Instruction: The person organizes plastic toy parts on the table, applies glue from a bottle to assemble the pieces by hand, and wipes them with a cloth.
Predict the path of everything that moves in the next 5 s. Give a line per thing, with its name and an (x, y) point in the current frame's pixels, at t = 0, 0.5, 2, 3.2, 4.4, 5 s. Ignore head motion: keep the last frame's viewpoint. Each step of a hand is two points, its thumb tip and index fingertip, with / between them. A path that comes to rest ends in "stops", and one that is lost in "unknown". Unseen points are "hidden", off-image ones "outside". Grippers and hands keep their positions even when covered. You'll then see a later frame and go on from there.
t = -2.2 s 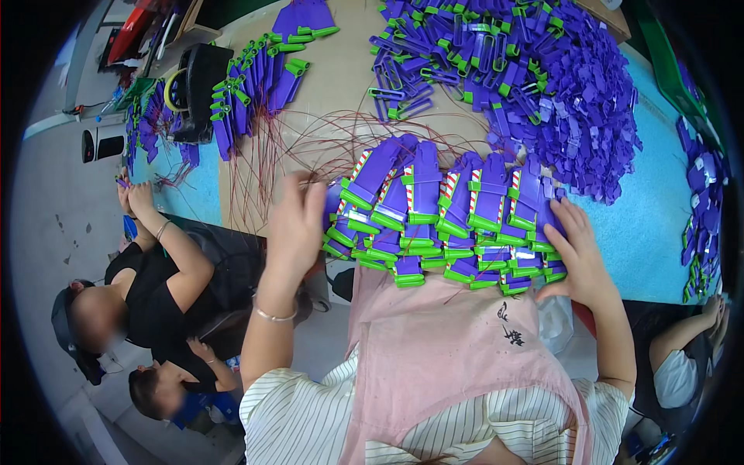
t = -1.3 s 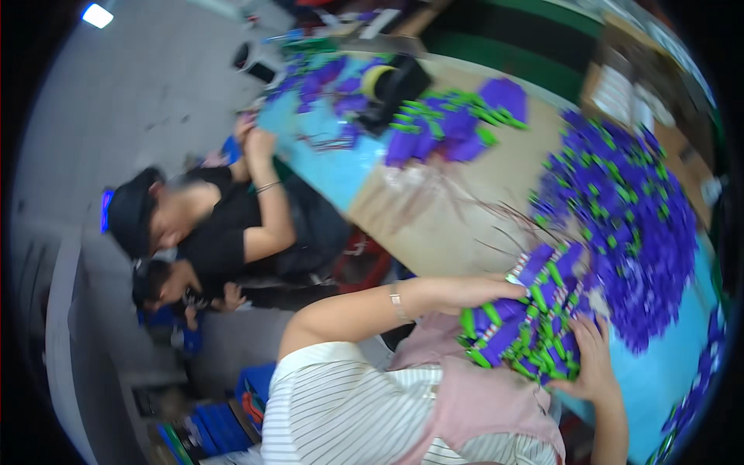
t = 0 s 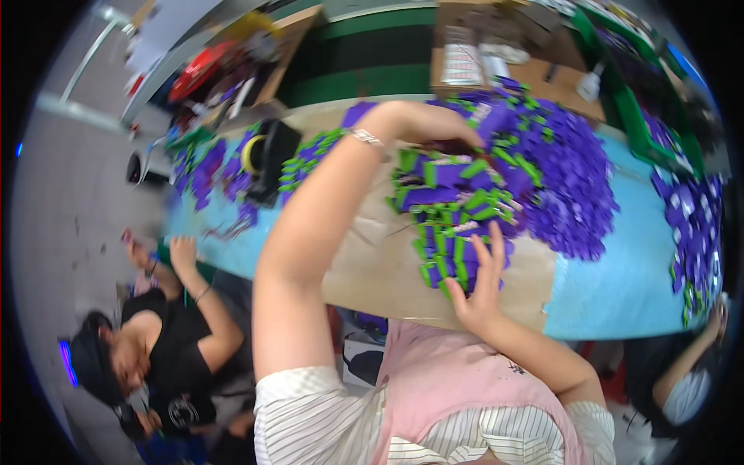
white glue bottle: (589, 85) (589, 85) (598, 231) hidden (593, 325) (556, 353)
purple and green toy wing: hidden hidden hidden hidden (516, 285) (522, 303)
left hand: (486, 144)/(478, 163) (406, 235)/(394, 209) (465, 297)/(477, 282) (480, 351)/(501, 339) (496, 296)/(513, 274) (501, 333)/(519, 316)
right hand: (448, 279)/(476, 236) (485, 323)/(486, 269) (591, 199)/(585, 180) (510, 351)/(503, 339) (582, 328)/(592, 311) (536, 366)/(547, 342)

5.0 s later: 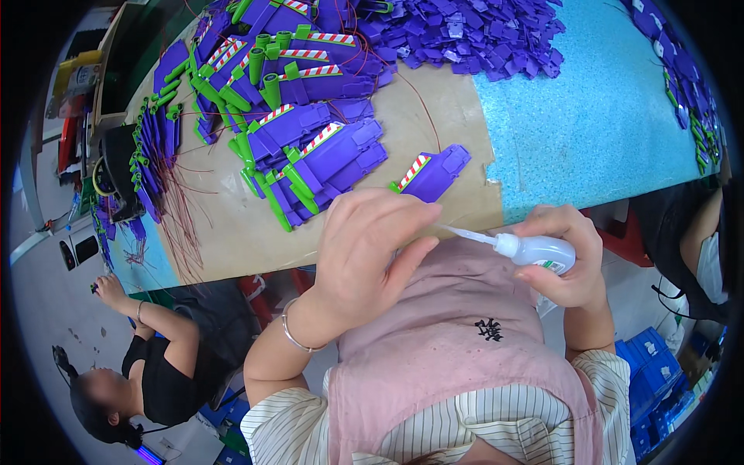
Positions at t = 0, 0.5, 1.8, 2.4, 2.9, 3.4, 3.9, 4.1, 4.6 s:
white glue bottle: (539, 252) (541, 251) (588, 190) (552, 200) (565, 196) (580, 191) (577, 181) (568, 175) (553, 182)
purple and green toy wing: (430, 179) (430, 179) (425, 191) (423, 185) (421, 180) (432, 174) (451, 176) stops
purple and green toy wing: (331, 157) (331, 157) (331, 157) (331, 157) (331, 157) (331, 157) (337, 158) (401, 175) (409, 173)
left hand: (425, 240)/(431, 207) (407, 253)/(428, 234) (416, 217)/(410, 166) unknown
right hand: (512, 276)/(518, 231) (518, 279)/(520, 234) (584, 177)/(587, 161) (524, 192)/(541, 175) (541, 192)/(553, 174) (569, 182)/(574, 165) (569, 166)/(569, 156) (554, 158)/(561, 147) (520, 172)/(537, 156)

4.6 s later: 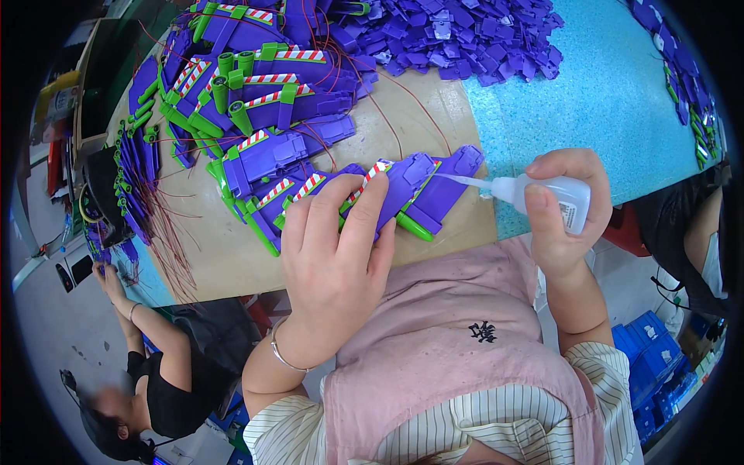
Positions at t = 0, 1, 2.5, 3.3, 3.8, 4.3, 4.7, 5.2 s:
white glue bottle: (550, 200) (570, 186) (552, 172) (543, 170) (533, 178) (565, 171) (560, 168) (555, 179)
purple and green toy wing: (393, 194) (438, 190) stops
purple and green toy wing: hidden (326, 200) (377, 174) (402, 168) (402, 168) hidden hidden hidden
purple and green toy wing: hidden hidden hidden (366, 184) (369, 181) (398, 164) (416, 173) (416, 173)
purple and green toy wing: hidden hidden hidden hidden hidden hidden (293, 214) (365, 190)
left hand: (376, 224)/(380, 179) (335, 218)/(306, 177) (363, 208)/(362, 156) (355, 212)/(346, 166) (355, 212)/(351, 165) (378, 207)/(371, 155) (302, 232)/(277, 203) (357, 220)/(349, 168)
right hand: (515, 190)/(533, 171) (555, 170)/(559, 153) (529, 155)/(536, 141) (523, 152)/(530, 137) (490, 169)/(511, 149) (547, 152)/(550, 136) (547, 150)/(547, 136) (532, 165)/(539, 149)

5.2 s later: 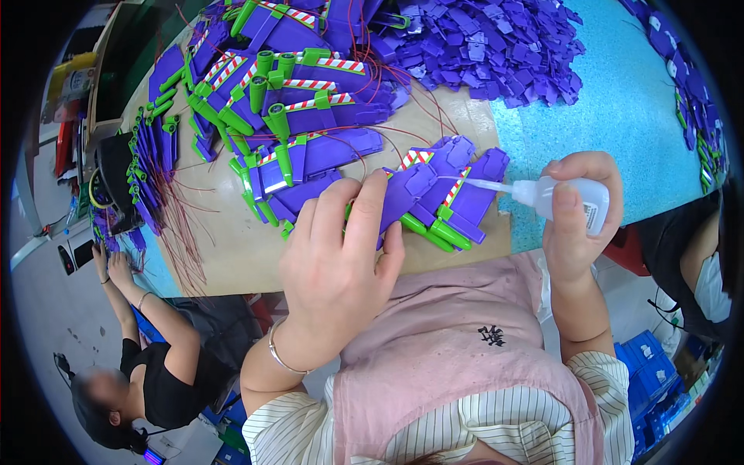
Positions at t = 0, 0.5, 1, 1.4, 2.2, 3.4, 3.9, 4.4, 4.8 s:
white glue bottle: (570, 201) (562, 208) (584, 177) (514, 135) (503, 141) (559, 197) (553, 200) (563, 193) (576, 159)
purple and green toy wing: (394, 199) (396, 198) (421, 185) (508, 209) stops
purple and green toy wing: hidden hidden hidden (346, 220) hidden (399, 201) (399, 201) (402, 193) (417, 197)
left hand: (380, 226)/(379, 176) (379, 225)/(383, 177) (393, 218)/(392, 168) (377, 229)/(377, 205) (394, 238)/(405, 215) (392, 221)/(388, 171) (393, 220)/(391, 172) (389, 217)/(397, 174) (362, 189)/(356, 170)
right hand: (550, 187)/(557, 172) (535, 201)/(542, 180) (587, 178)/(578, 147) (489, 141)/(505, 111) (478, 153)/(492, 119) (530, 185)/(547, 170) (519, 192)/(535, 173) (534, 182)/(550, 160) (586, 145)/(564, 127)

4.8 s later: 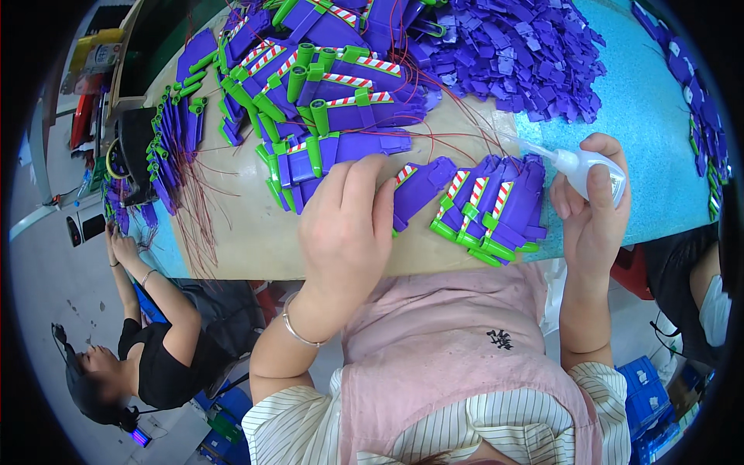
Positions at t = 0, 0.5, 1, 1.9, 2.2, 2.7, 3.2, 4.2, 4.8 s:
white glue bottle: (591, 174) (596, 185) (586, 194) (580, 207) (581, 207) (593, 201) (574, 209) (570, 209) (593, 205)
purple and green toy wing: (416, 193) (416, 193) (416, 193) (416, 193) (443, 194) (447, 197) (447, 197) (447, 197) hidden
purple and green toy wing: (370, 116) (380, 118) (362, 131) (386, 171) (386, 171) (390, 167) (421, 195) (419, 191) (456, 187)
left hand: (386, 186)/(383, 167) (359, 138)/(364, 100) (343, 162)/(351, 110) (398, 244)/(405, 222) (393, 245)/(407, 221) (374, 202)/(378, 155) (399, 231)/(404, 183) (387, 234)/(415, 182) (342, 183)/(335, 159)
right hand: (601, 162)/(582, 144) (610, 163)/(593, 161) (581, 177)/(578, 168) (591, 192)/(578, 176) (588, 189)/(579, 176) (600, 181)/(589, 169) (554, 191)/(565, 176) (536, 197)/(556, 177) (581, 186)/(586, 174)

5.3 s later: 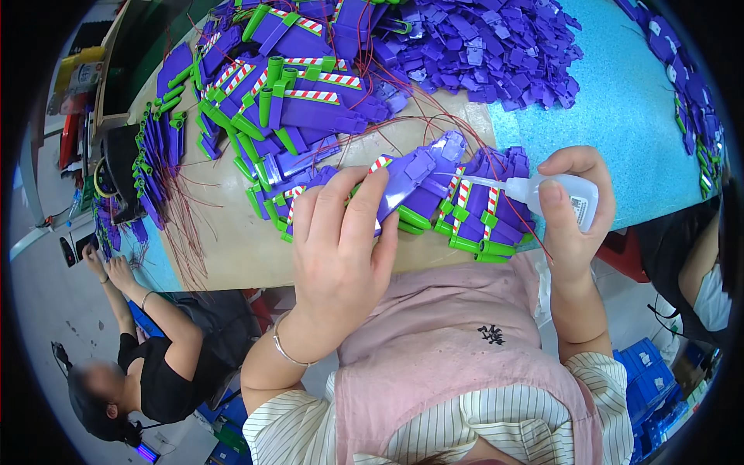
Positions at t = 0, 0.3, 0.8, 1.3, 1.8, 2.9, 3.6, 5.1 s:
white glue bottle: (561, 199) (543, 202) (548, 194) (656, 182) (595, 187) (549, 194) (571, 190) (580, 199)
purple and green toy wing: (395, 186) (397, 184) (393, 183) (481, 188) (474, 199) stops
purple and green toy wing: hidden hidden hidden (327, 114) (328, 122) (405, 185) (427, 182) (427, 182)
purple and green toy wing: hidden hidden hidden hidden hidden (337, 104) (343, 112) (410, 176)
left hand: (381, 218)/(380, 173) (377, 220)/(383, 176) (374, 226)/(392, 178) (471, 226)/(469, 182) (313, 150)/(321, 98) (377, 218)/(398, 168) (318, 132)/(326, 93) (388, 218)/(394, 166)
right hand: (537, 183)/(549, 167) (506, 192)/(525, 170) (511, 186)/(532, 164) (681, 183)/(661, 152) (597, 158)/(590, 155) (520, 183)/(536, 161) (551, 175)/(560, 161) (549, 186)/(563, 166)

